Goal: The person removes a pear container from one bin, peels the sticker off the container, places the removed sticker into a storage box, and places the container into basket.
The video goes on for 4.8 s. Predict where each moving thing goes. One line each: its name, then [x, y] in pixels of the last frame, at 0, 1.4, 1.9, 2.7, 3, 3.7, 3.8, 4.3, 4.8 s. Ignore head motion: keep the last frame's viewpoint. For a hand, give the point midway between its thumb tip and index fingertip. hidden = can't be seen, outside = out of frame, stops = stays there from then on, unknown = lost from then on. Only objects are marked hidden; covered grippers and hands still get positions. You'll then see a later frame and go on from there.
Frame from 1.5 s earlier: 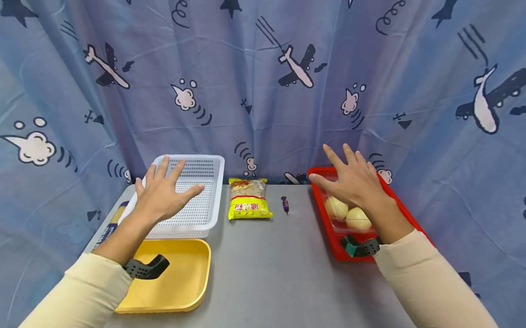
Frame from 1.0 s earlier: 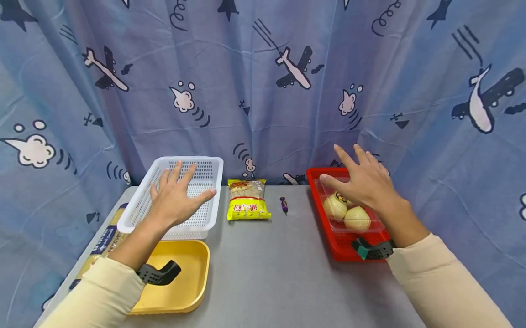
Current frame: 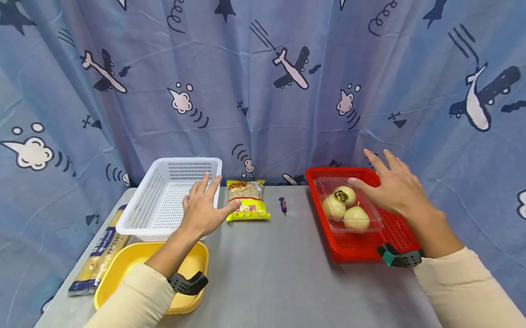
left hand: [239, 188] [287, 206] [302, 214] [321, 221] [332, 223] [348, 229] [349, 230] [351, 233] [350, 234]

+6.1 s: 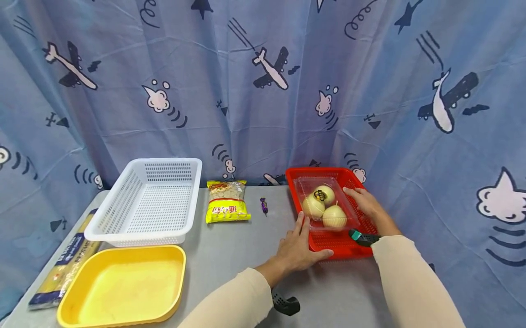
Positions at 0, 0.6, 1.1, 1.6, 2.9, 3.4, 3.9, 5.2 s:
clear plastic container of pears: [326, 204] [326, 204] [326, 204] hidden [332, 196] [334, 191] [338, 187] [316, 182]
round black and gold sticker: [320, 195] [320, 195] [320, 195] hidden [326, 187] [329, 180] [333, 173] [309, 166]
left hand: [328, 233] [328, 233] [328, 232] [328, 232] [328, 233] [327, 233] [327, 230] [296, 174]
right hand: [358, 188] [349, 198] [347, 200] unknown

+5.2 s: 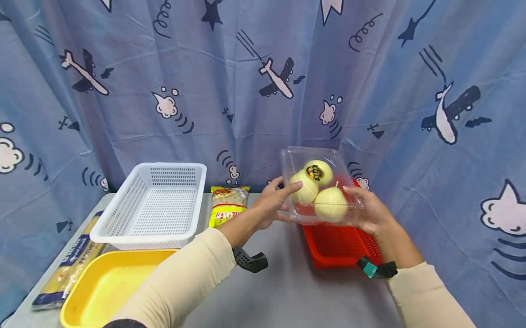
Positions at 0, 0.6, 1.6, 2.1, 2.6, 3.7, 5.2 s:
clear plastic container of pears: [321, 188] [296, 195] [263, 217] [253, 229] [250, 240] [250, 253] [248, 255]
round black and gold sticker: [314, 172] [290, 179] [257, 202] [249, 215] [246, 226] [245, 238] [243, 240]
left hand: [300, 180] [278, 188] [244, 213] [237, 227] [234, 238] [234, 250] [233, 253]
right hand: [349, 188] [328, 199] [296, 220] [289, 234] [286, 244] [282, 255] [287, 248]

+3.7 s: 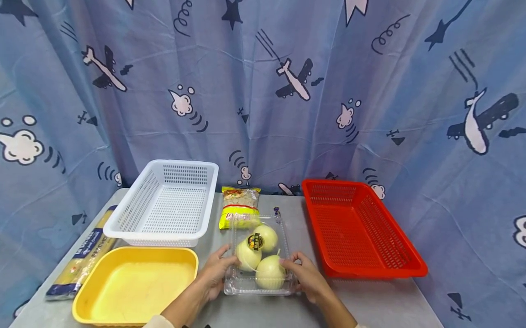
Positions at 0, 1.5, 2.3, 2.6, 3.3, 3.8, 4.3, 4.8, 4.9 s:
right hand: [294, 262] [299, 254] [299, 239] [295, 235] [281, 229] [270, 228] [268, 229] stops

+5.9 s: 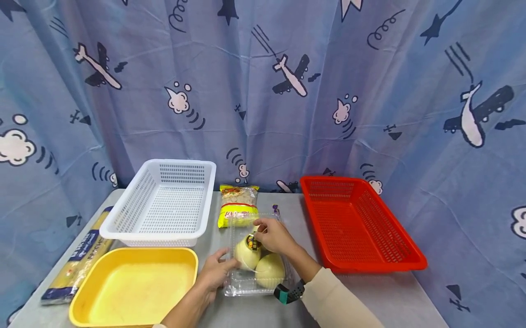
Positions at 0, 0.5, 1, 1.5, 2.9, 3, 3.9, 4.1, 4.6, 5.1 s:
round black and gold sticker: [253, 242] [254, 242] [254, 242] [254, 241] [262, 239] [262, 239] stops
left hand: [244, 256] [244, 256] [244, 256] [245, 257] [245, 256] [245, 256] [239, 250] [236, 249] [225, 248] [204, 253]
right hand: [263, 230] [262, 233] [261, 233] [262, 232] [277, 235] stops

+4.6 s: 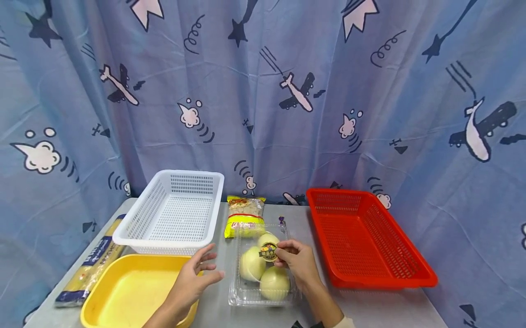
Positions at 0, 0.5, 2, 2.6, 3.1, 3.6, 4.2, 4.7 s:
left hand: [229, 256] [209, 260] [150, 259] [125, 262] [112, 266] [111, 274] [119, 291] [121, 291]

